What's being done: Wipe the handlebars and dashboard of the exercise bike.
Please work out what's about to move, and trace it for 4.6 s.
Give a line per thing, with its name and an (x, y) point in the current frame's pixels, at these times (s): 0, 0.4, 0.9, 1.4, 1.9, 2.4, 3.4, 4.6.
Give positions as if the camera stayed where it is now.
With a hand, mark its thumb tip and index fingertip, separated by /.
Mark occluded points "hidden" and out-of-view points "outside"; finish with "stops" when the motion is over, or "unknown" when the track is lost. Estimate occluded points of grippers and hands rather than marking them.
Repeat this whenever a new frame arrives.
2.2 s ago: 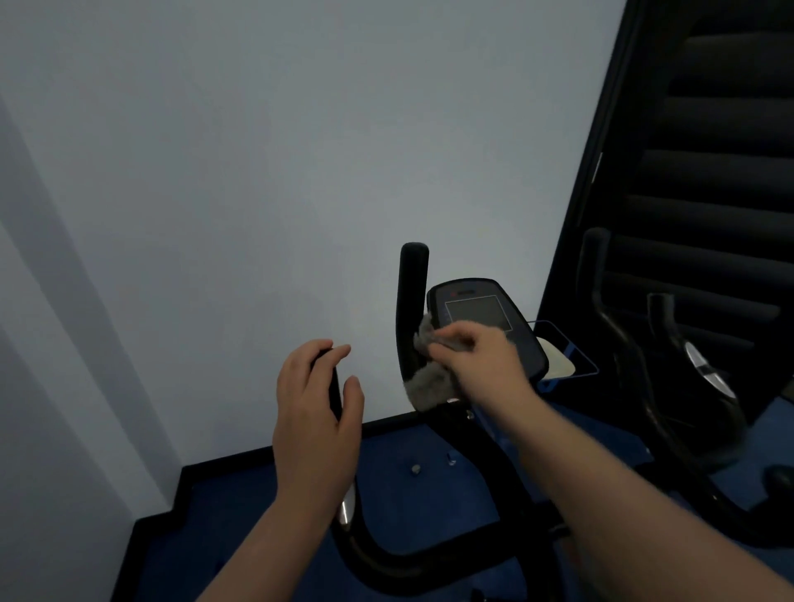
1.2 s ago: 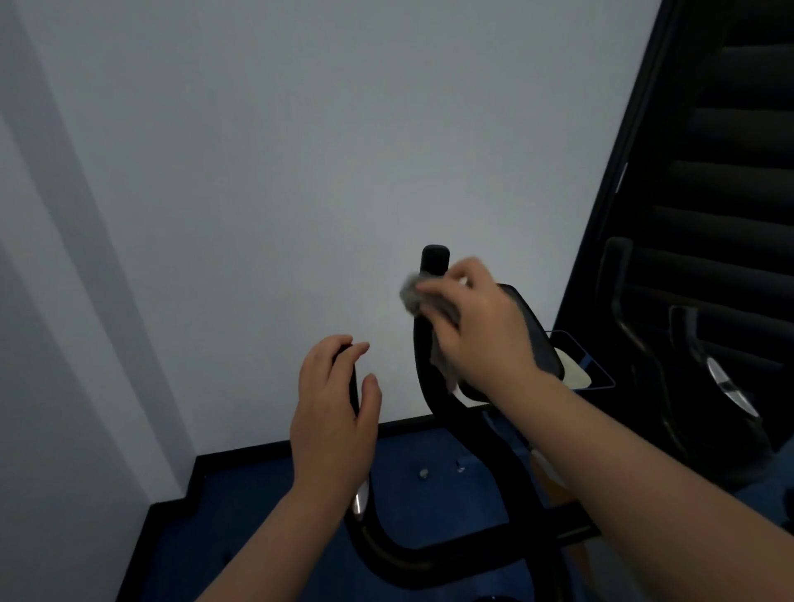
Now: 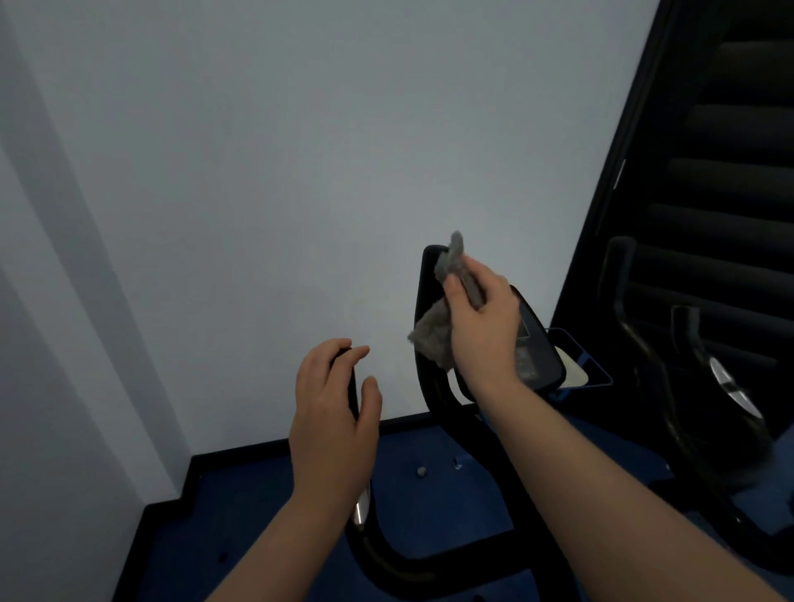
grey cleaning cloth: (442, 310) (420, 287) (443, 394) (510, 475) (558, 551) outside (547, 490) (427, 554)
left hand: (365, 380)/(367, 349) (365, 379)/(368, 350) (377, 405)/(375, 367) (455, 511)/(452, 471) (471, 530)/(462, 490) (471, 541)/(461, 512) (458, 542)/(453, 523) (359, 511)/(368, 446)
right hand: (447, 277)/(453, 257) (417, 296)/(414, 279) (426, 371)/(410, 354) (499, 461)/(480, 438) (559, 536)/(543, 500) outside/(554, 601) (563, 489)/(546, 474) (432, 571)/(418, 505)

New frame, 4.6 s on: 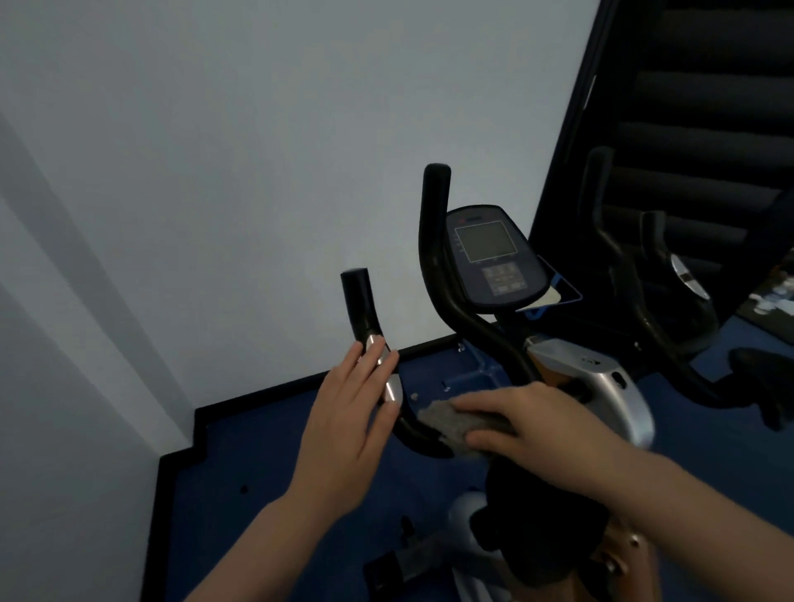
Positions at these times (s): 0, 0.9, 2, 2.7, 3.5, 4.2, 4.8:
grey cleaning cloth: (454, 425) (364, 298) (363, 325) (371, 295) (392, 351) (391, 388) (402, 402)
left hand: (395, 398)/(395, 349) (331, 294)/(352, 266) (331, 298)/(351, 268) (340, 287)/(362, 272) (383, 281)/(380, 295) (392, 296)/(375, 310) (389, 300)/(376, 316)
right hand: (460, 434)/(441, 391) (351, 293)/(365, 265) (350, 340)/(371, 301) (360, 295)/(361, 307) (388, 349)/(394, 363) (381, 395)/(398, 376) (392, 398)/(404, 382)

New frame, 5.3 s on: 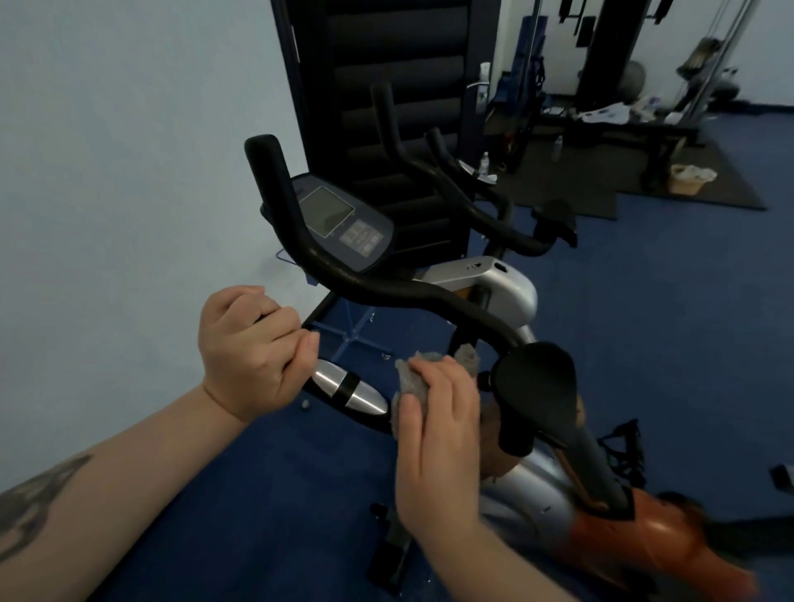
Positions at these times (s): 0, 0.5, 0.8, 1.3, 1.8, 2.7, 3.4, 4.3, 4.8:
grey cleaning cloth: (418, 381) (423, 370) (390, 403) (341, 372) (428, 402) (405, 384) (438, 353) (412, 384) (369, 388)
left hand: (303, 314)/(289, 341) (300, 313)/(292, 340) (301, 313)/(293, 339) (304, 312)/(293, 340) (300, 312)/(293, 337) (299, 311)/(289, 343) (307, 312)/(298, 343) (298, 312)/(292, 340) (281, 301)/(292, 296)
right hand: (414, 392)/(412, 361) (420, 362)/(413, 341) (378, 414)/(371, 379) (332, 370)/(340, 374) (331, 349)/(336, 373) (418, 395)/(405, 373) (431, 359)/(468, 322) (406, 411)/(389, 403) (373, 397)/(386, 414)

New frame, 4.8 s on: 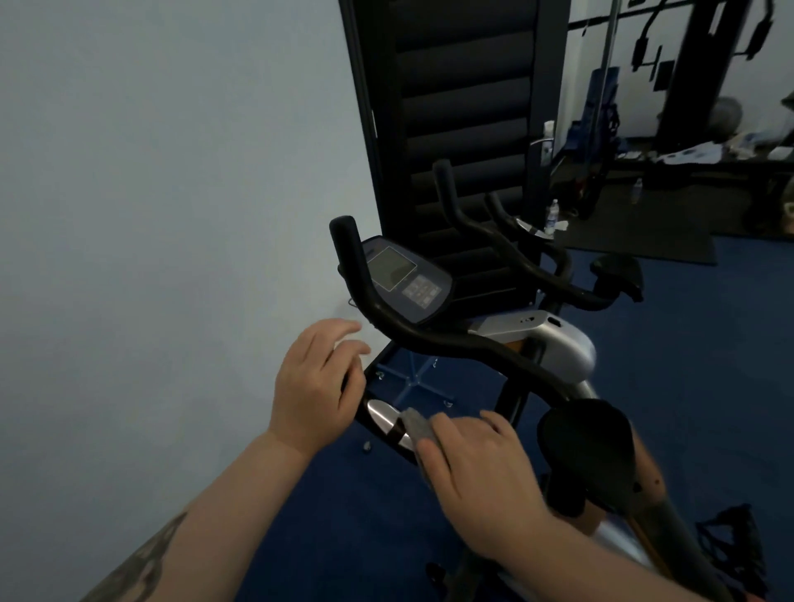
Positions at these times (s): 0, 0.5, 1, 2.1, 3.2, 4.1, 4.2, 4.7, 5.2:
grey cleaning cloth: (418, 429) (378, 400) (353, 386) (466, 418) (484, 397) (410, 448) (428, 456) (452, 445) (476, 416)
left hand: (348, 348)/(357, 344) (333, 339)/(357, 324) (333, 339)/(356, 321) (369, 375)/(372, 394) stops
right hand: (421, 439)/(432, 457) (373, 412)/(376, 390) (346, 395)/(358, 383) (471, 433)/(495, 383) (471, 407)/(519, 372) (420, 446)/(412, 424) (442, 462)/(440, 429) (460, 457)/(468, 410) (468, 416)/(491, 382)

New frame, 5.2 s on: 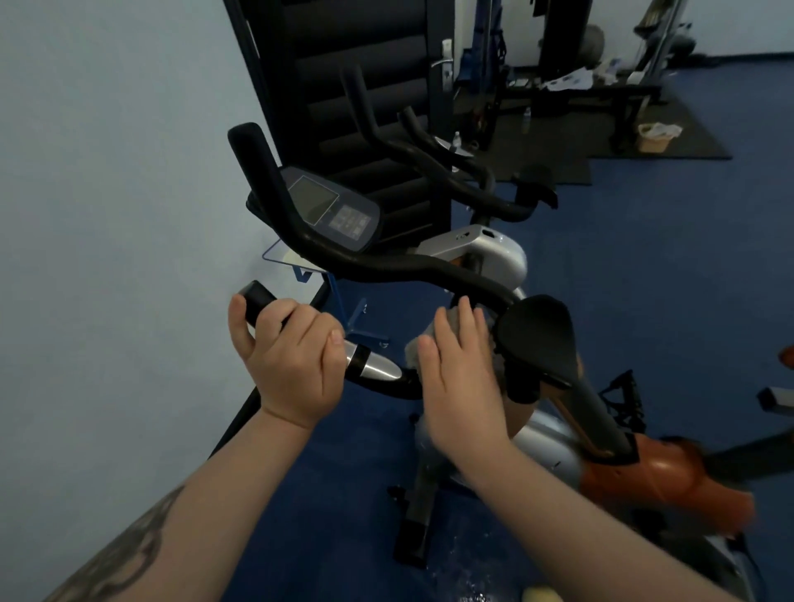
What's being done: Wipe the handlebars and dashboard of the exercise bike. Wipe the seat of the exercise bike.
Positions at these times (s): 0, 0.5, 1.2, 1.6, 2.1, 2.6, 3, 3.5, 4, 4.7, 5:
grey cleaning cloth: (434, 333) (471, 319) (408, 376) (355, 358) (323, 340) (353, 353) (368, 365) (465, 464) outside outside outside
left hand: (317, 317)/(324, 331) (315, 317)/(320, 333) (315, 317)/(314, 312) (288, 299)/(278, 264) (260, 297)/(276, 260) (253, 292)/(276, 259) (255, 291)/(267, 259) (378, 426)/(371, 407) outside outside outside
right hand: (428, 333)/(443, 298) (429, 344)/(409, 337) (422, 388)/(407, 356) (356, 361)/(357, 327) (324, 396)/(332, 356) (363, 371)/(358, 335) (379, 380)/(358, 335) (419, 400)/(366, 435) (387, 540)/(363, 494) outside outside

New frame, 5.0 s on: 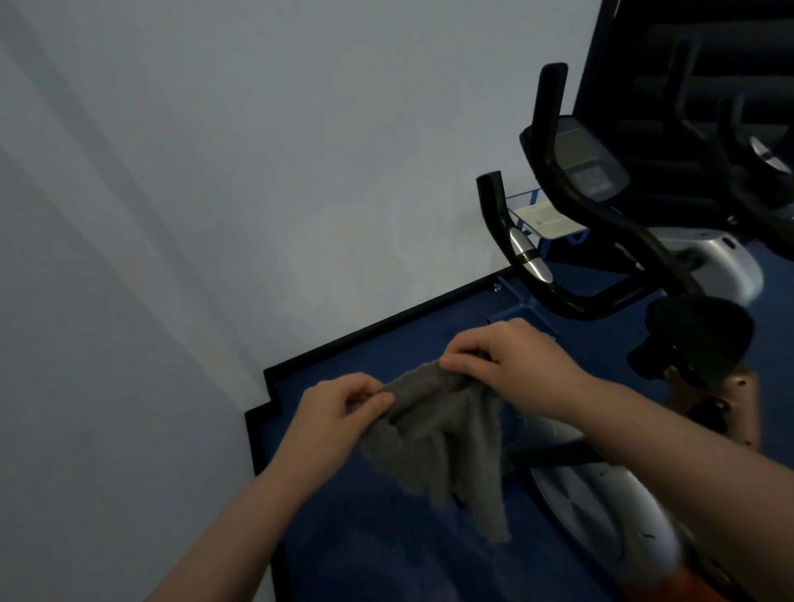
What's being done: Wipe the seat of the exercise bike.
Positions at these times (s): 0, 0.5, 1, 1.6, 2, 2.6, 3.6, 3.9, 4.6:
grey cleaning cloth: (444, 437) (403, 395) (463, 405) (396, 446) (418, 498) outside hidden hidden hidden
left hand: (391, 396)/(395, 403) (440, 424)/(453, 412) (426, 435)/(420, 427) (395, 414)/(402, 409) (387, 470)/(392, 451) (527, 582)/(538, 577) unknown
right hand: (439, 357)/(437, 369) (408, 368)/(407, 383) (425, 325)/(431, 337) (442, 436)/(428, 414) (430, 481)/(445, 472) outside unknown

